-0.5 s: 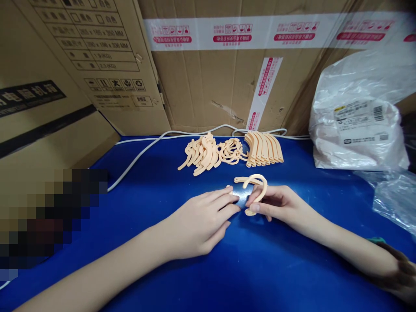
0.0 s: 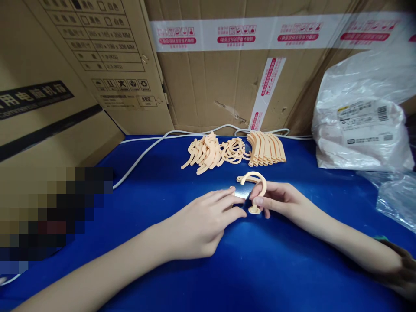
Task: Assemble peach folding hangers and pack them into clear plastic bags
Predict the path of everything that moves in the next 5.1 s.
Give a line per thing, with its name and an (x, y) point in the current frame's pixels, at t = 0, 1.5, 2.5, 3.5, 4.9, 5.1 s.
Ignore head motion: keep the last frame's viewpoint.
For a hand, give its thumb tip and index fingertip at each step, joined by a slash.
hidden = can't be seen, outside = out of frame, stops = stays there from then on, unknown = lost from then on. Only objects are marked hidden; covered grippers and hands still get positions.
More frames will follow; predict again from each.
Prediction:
peach hanger arm: hidden (211, 192) (216, 196) stops
left hand: (223, 223)/(243, 219) (230, 196)/(221, 202) (232, 201)/(227, 205) (235, 207)/(241, 204) (234, 212)/(245, 206) (233, 212)/(246, 206)
right hand: (252, 201)/(252, 203) (253, 194)/(243, 178) (253, 196)/(244, 177) (256, 191)/(256, 178) (257, 195)/(249, 178) (256, 195)/(251, 179)

